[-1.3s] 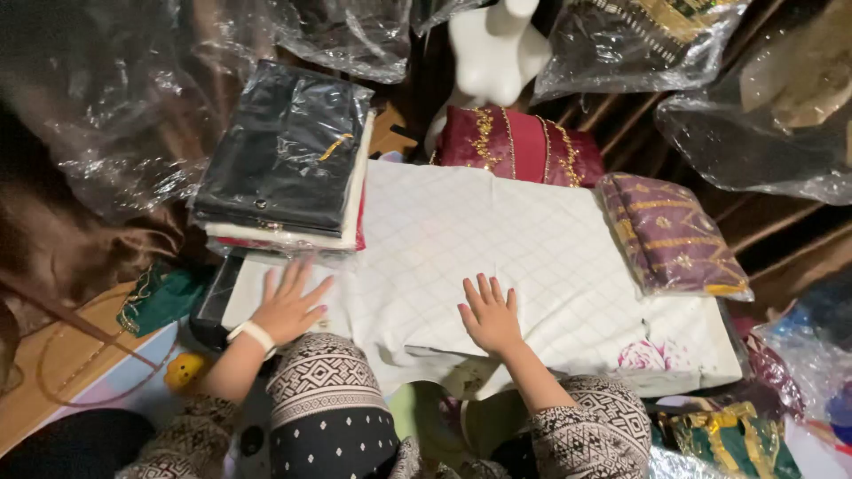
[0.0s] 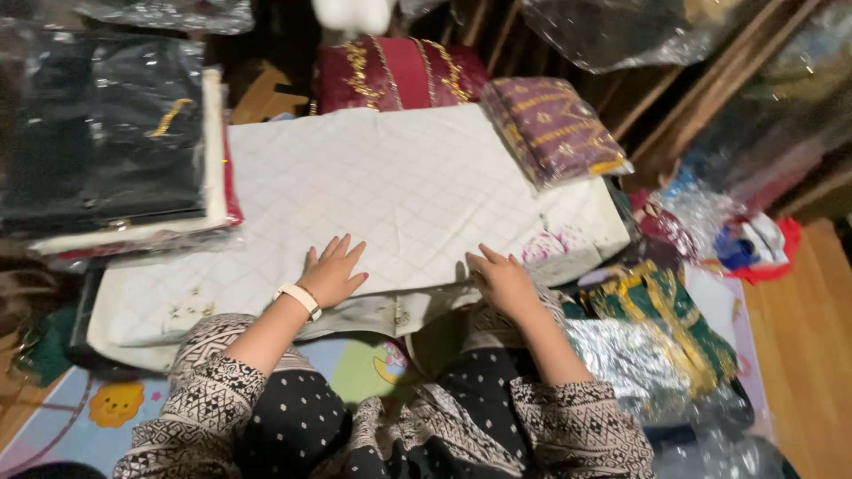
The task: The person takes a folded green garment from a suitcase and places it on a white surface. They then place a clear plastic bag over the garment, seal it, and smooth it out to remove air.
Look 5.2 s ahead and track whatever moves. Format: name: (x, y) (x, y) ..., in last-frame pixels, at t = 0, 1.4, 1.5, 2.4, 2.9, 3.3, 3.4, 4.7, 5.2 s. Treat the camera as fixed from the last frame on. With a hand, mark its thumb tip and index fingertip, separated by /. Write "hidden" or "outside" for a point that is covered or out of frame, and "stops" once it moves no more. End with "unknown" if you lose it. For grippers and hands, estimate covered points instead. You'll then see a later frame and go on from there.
green garment with gold embroidery: (662, 323) (662, 323) (662, 323) (662, 323) (662, 323) (662, 323) (662, 323) (648, 294) (643, 294)
clear plastic bag: (626, 359) (626, 359) (626, 359) (683, 454) (703, 439) stops
left hand: (363, 276)/(361, 246) (533, 370)/(532, 356) (530, 357)/(527, 348) (533, 359)/(532, 349) (537, 362)/(543, 350) (534, 371)/(537, 359) (530, 375)/(531, 364) (530, 384)/(525, 379) (540, 383)/(535, 382)
right hand: (478, 277)/(470, 258) (568, 396)/(568, 387) (571, 392)/(570, 380) outside/(708, 478) (540, 403)/(550, 395) (549, 410)/(569, 411) (555, 411)/(574, 418) (649, 359)/(667, 359) (651, 335)/(660, 361)

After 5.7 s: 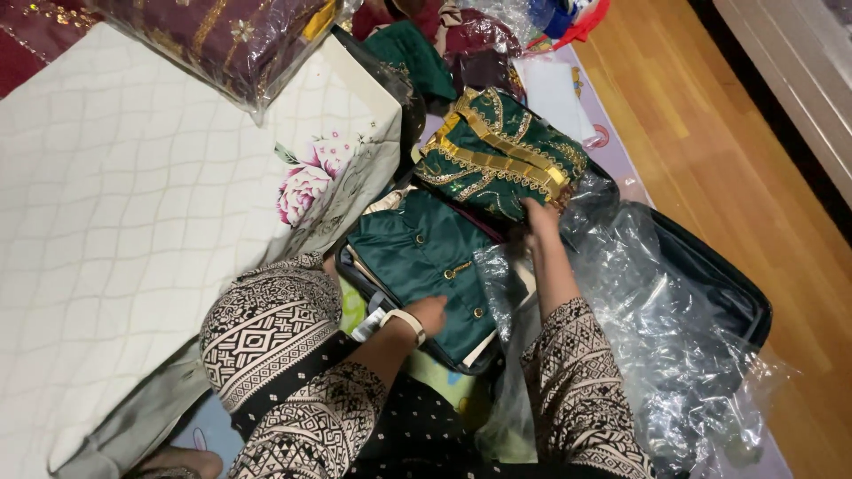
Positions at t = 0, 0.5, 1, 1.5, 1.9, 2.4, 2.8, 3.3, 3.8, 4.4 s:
folded green satin shirt: (431, 263) (427, 263) (429, 260) (430, 260) (426, 247) (419, 281) (278, 333) (48, 268) (33, 254) (47, 242)
green garment with gold embroidery: (501, 157) (495, 176) (492, 163) stops
left hand: (444, 313)/(443, 304) (445, 297)/(441, 287) (437, 304)/(432, 303) (435, 302)/(429, 299) (430, 256)/(422, 277) (370, 282)/(366, 258) (151, 426)/(146, 335) outside outside outside
right hand: (526, 198)/(536, 203) (506, 232)/(516, 238) (499, 265)/(501, 252) (478, 304)/(498, 312) (452, 291)/(455, 296) (402, 347)/(391, 324) (397, 232)/(332, 221) (73, 182)/(81, 171) (82, 229)/(86, 199) (120, 211)/(129, 183)

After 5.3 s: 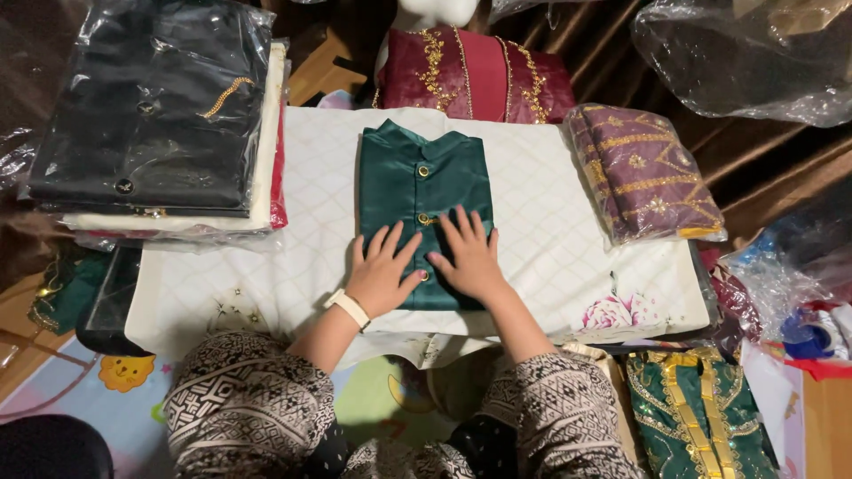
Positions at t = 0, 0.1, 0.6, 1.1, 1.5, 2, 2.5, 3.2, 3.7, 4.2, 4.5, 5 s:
left hand: (420, 274)/(418, 236) (420, 275)/(418, 240) (421, 275)/(419, 242) (420, 268)/(418, 240) (493, 315)/(513, 296) (602, 436)/(625, 424) outside outside outside outside outside outside
right hand: (434, 256)/(443, 217) (428, 258)/(441, 223) (426, 258)/(442, 223) (471, 284)/(475, 251) (616, 405)/(600, 373) outside outside outside outside outside outside outside

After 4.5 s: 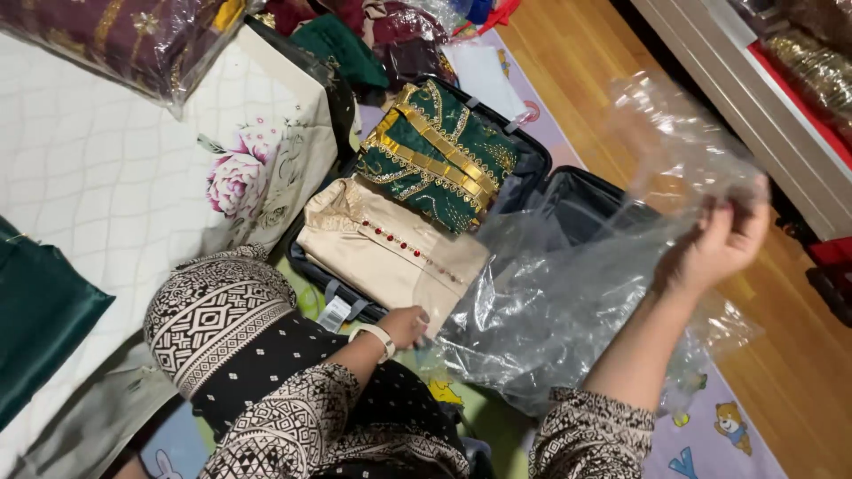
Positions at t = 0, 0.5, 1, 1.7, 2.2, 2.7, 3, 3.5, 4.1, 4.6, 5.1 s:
clear plastic bag: (592, 253) (536, 208) (431, 228) (368, 247) (264, 312) (173, 378) (157, 361) outside outside outside outside
left hand: (425, 329)/(429, 324) (425, 273)/(414, 256) (400, 251)/(400, 245) (252, 228)/(266, 234) (203, 371)/(216, 328) outside/(86, 453) outside outside outside outside outside
right hand: (722, 194)/(757, 175) (453, 288)/(453, 264) (445, 285)/(452, 261) (498, 293)/(518, 271) (439, 275)/(404, 277) (363, 303)/(360, 283) (301, 294)/(286, 281) (87, 259)/(57, 186) outside outside outside

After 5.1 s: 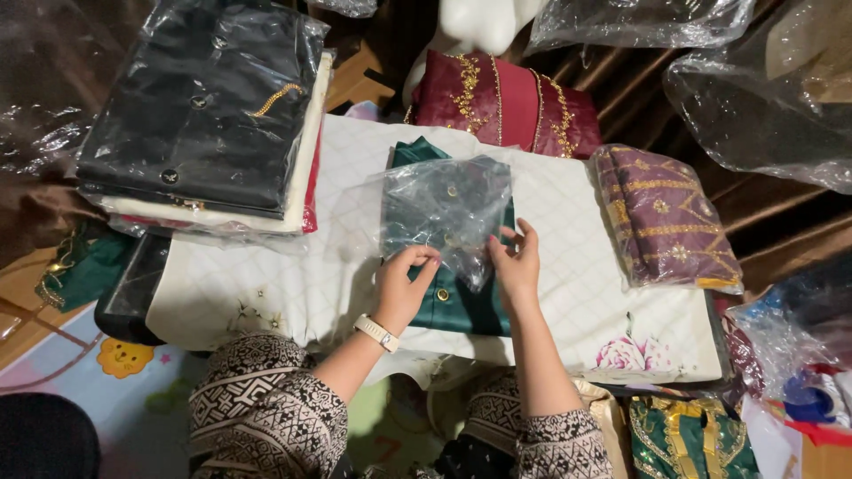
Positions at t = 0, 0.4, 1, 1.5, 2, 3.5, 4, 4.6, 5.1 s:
left hand: (442, 263)/(439, 255) (439, 260)/(436, 257) (432, 276)/(440, 238) (441, 262)/(445, 244) (438, 259)/(437, 254) (436, 263)/(437, 249) (438, 267)/(430, 245) (439, 271)/(426, 252) (455, 262)/(461, 253)
right hand: (490, 238)/(521, 221) (429, 292)/(446, 238) (464, 262)/(467, 243) (436, 274)/(457, 250) (449, 260)/(452, 275) (462, 289)/(476, 308) (492, 268)/(510, 267) (503, 254)/(511, 253) (499, 249)/(508, 252)

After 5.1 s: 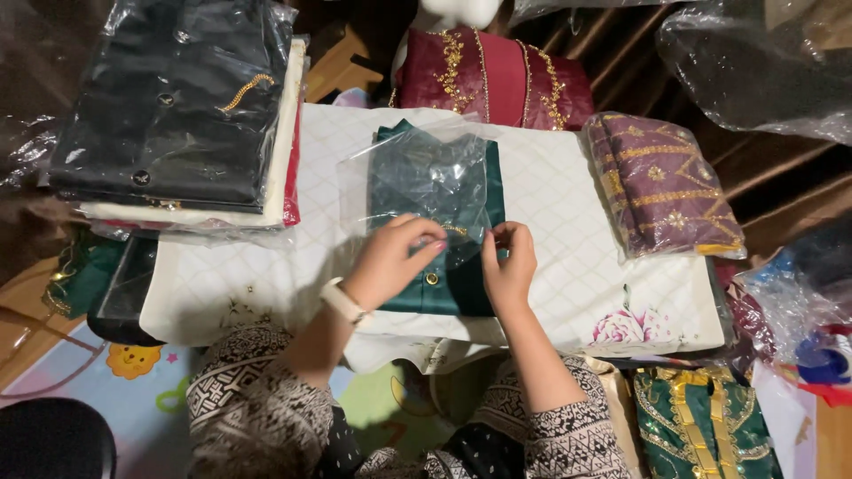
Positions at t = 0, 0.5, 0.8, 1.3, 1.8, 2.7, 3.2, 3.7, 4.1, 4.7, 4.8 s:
left hand: (439, 248)/(445, 239) (472, 240)/(469, 235) (467, 240)/(464, 236) (465, 239)/(461, 235) (452, 218)/(478, 214) (458, 227)/(452, 229) (450, 220)/(445, 226) (452, 221)/(446, 227) (448, 223)/(447, 224) (438, 228)/(446, 235) (435, 214)/(449, 237)
right hand: (486, 231)/(494, 233) (484, 237)/(490, 236) (481, 241)/(487, 241) (482, 242)/(485, 241) (482, 241)/(485, 242) (475, 244)/(481, 247) (472, 246)/(480, 248) (468, 255)/(476, 255) (476, 231)/(468, 209) (454, 236)/(450, 235) (460, 237)/(450, 235)

